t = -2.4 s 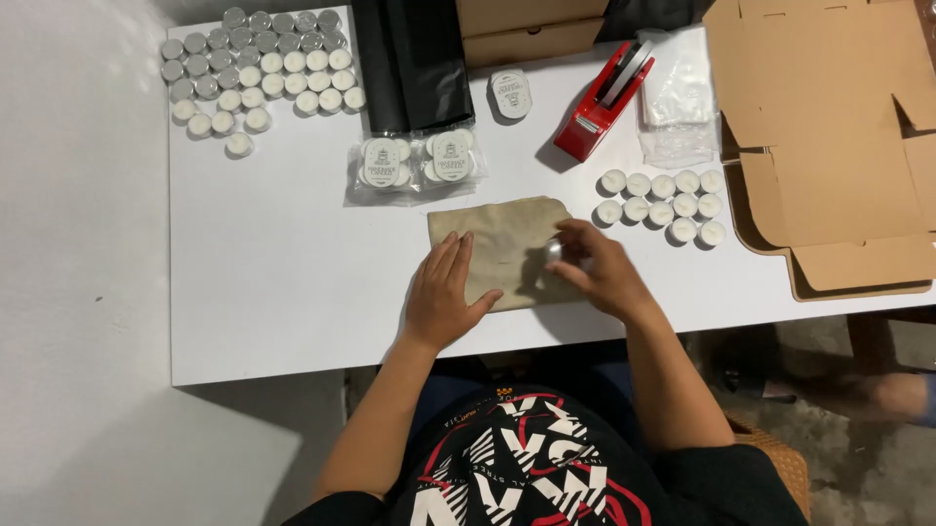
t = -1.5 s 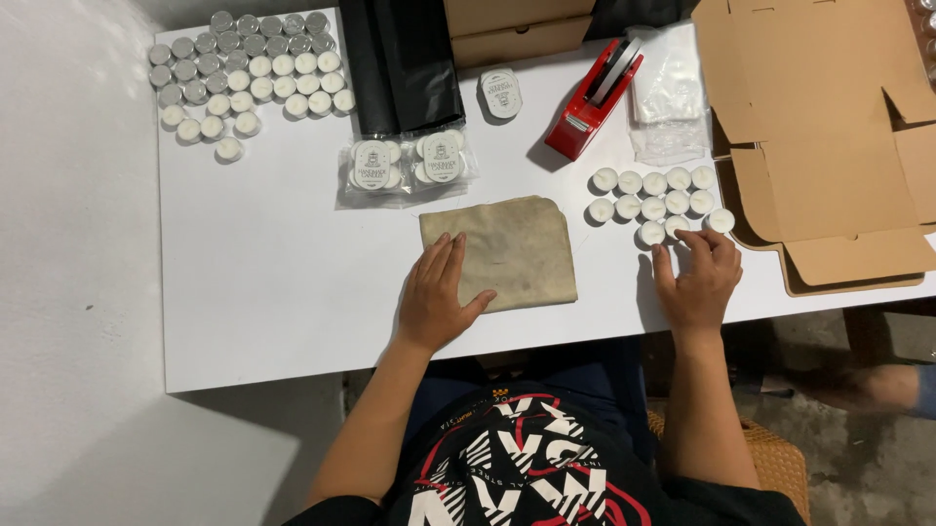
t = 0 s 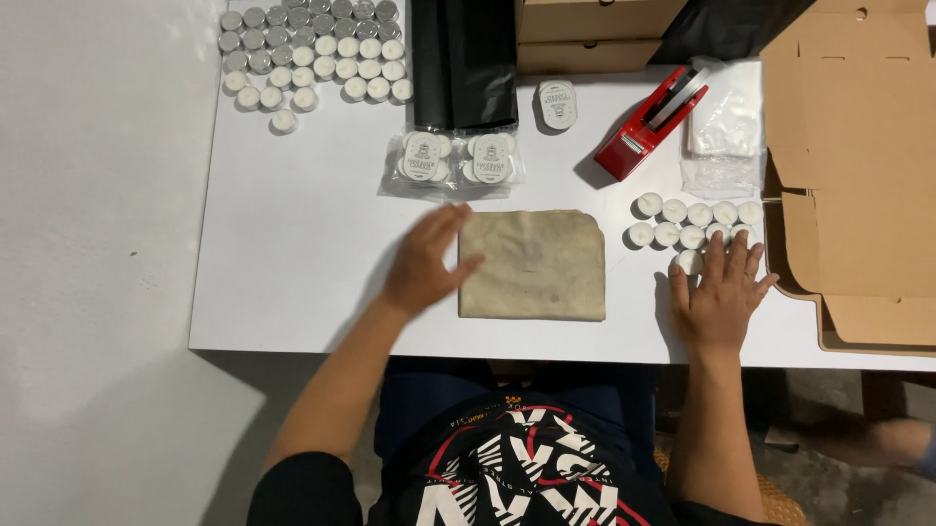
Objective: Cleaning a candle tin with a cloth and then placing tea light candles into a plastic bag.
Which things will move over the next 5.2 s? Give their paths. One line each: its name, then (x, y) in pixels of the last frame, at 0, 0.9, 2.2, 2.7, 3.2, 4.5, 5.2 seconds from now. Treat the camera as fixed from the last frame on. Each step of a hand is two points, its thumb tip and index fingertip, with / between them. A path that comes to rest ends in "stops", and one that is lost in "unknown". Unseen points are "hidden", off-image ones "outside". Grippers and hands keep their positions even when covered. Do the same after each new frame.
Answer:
white tea light candle: (304, 98) (329, 123) (513, 277) (521, 260) (522, 262) (517, 272) (523, 256)
left hand: (482, 256)/(469, 210) (350, 158)/(318, 116) (521, 291)/(512, 263) (511, 299)/(505, 229) (514, 301)/(503, 229) (526, 297)/(502, 229) (531, 303)/(504, 227)
right hand: (677, 267)/(716, 234) (679, 262)/(724, 235) (533, 297)/(538, 259) (523, 273)/(521, 251) (519, 281)/(518, 246) (510, 281)/(514, 256) (524, 253)/(519, 241)

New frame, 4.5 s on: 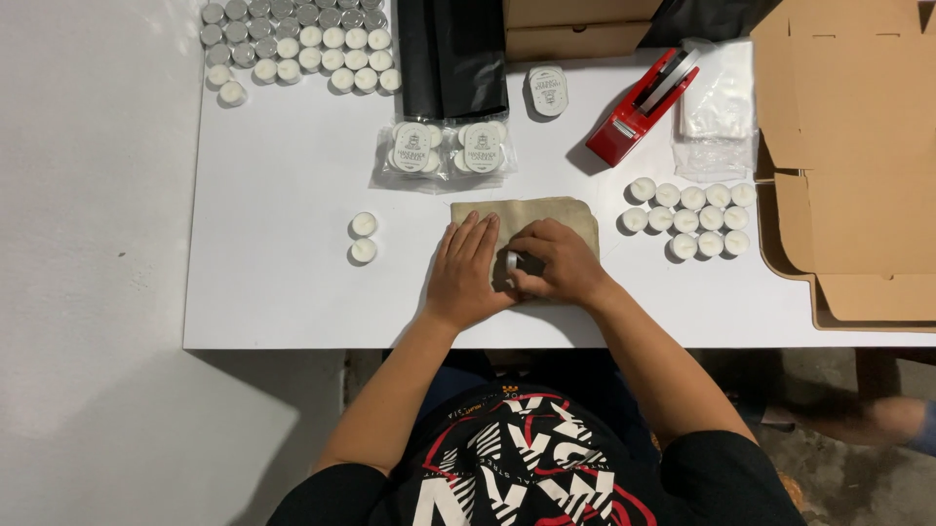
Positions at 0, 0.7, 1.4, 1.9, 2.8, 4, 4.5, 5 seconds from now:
white tea light candle: (512, 263) (518, 247) (516, 256) (516, 263) (519, 241) (521, 263) (521, 266) (521, 255)
right hand: (506, 272)/(509, 247) (519, 244)/(513, 232) (510, 267)/(513, 241) (508, 272)/(510, 246) (518, 248)/(516, 226) (511, 274)/(518, 253) (510, 274)/(515, 250) (516, 269)/(518, 241)

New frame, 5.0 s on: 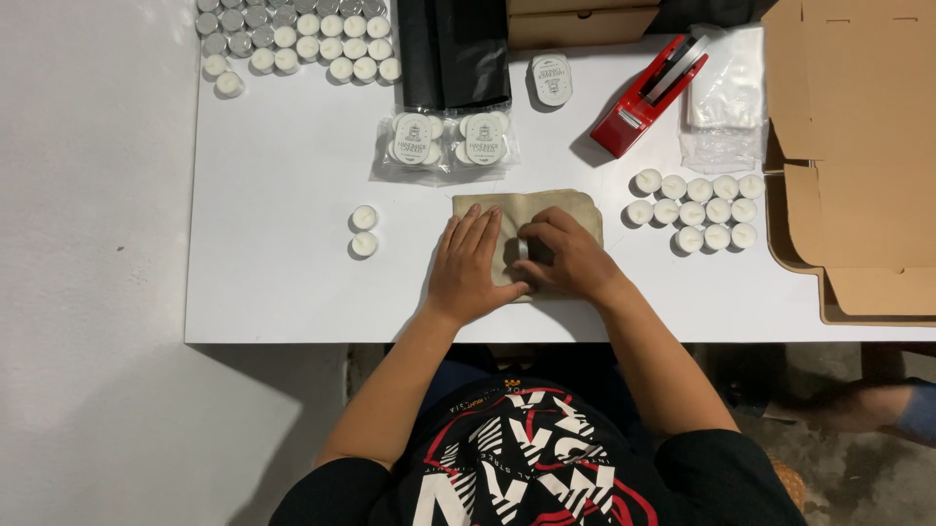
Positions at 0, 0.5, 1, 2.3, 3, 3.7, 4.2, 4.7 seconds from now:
white tea light candle: (524, 248) (524, 250) (526, 247) (521, 251) (522, 234) stops

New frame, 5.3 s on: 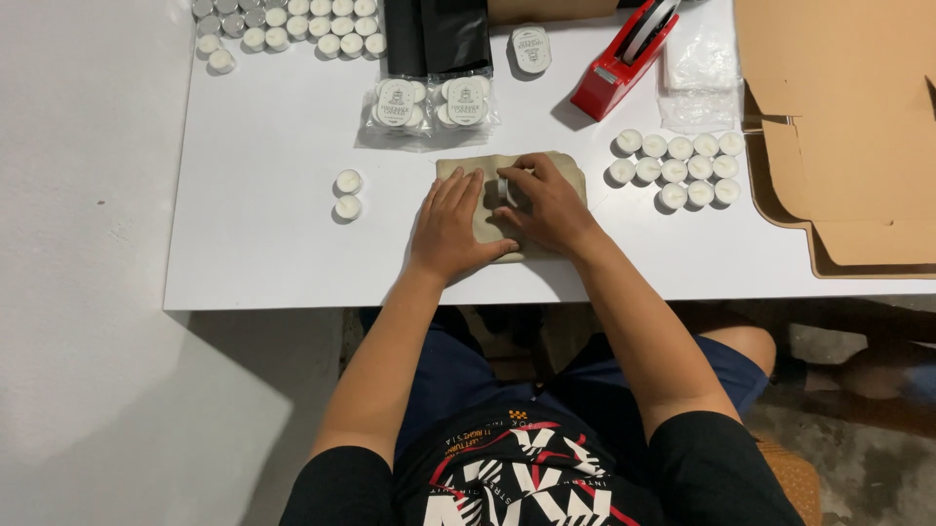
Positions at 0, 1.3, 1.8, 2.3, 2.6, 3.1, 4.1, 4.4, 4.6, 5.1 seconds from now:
right hand: (503, 210)/(500, 174) (502, 207)/(504, 184) (504, 207)/(500, 181) (505, 212)/(500, 177) (496, 215)/(500, 191) (498, 213)/(501, 186) (507, 213)/(502, 188) (494, 218)/(508, 177) (505, 211)/(505, 186) (498, 205)/(514, 187)

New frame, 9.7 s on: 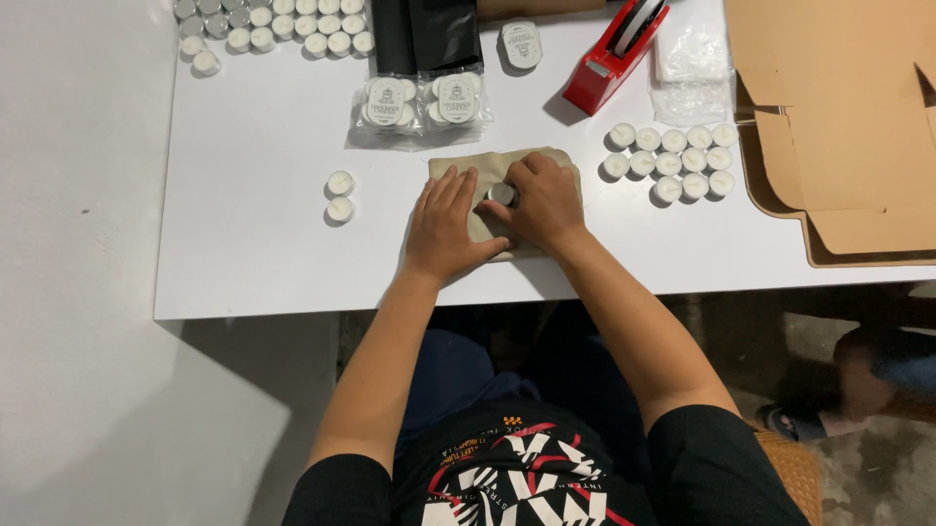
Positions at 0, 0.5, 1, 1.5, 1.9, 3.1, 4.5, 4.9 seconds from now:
white tea light candle: (500, 194) (499, 193) (500, 193) (501, 197) (501, 198) (499, 194) (635, 185) (635, 185)
white tea light candle: (339, 209) (339, 209) (339, 209) (339, 209) (339, 209) (339, 209) (343, 215) (496, 214)
left hand: (512, 242)/(474, 174) (504, 244)/(473, 171) (512, 242)/(473, 172) (514, 243)/(474, 172) (513, 244)/(475, 173) (512, 245)/(474, 174) (356, 218)/(345, 208) (506, 228)/(503, 209)
right hand: (491, 205)/(509, 183) (481, 213)/(500, 168) (493, 207)/(497, 182) (489, 206)/(509, 186) (492, 210)/(509, 189) (488, 208)/(513, 187) (623, 203)/(634, 196) (608, 212)/(612, 202)

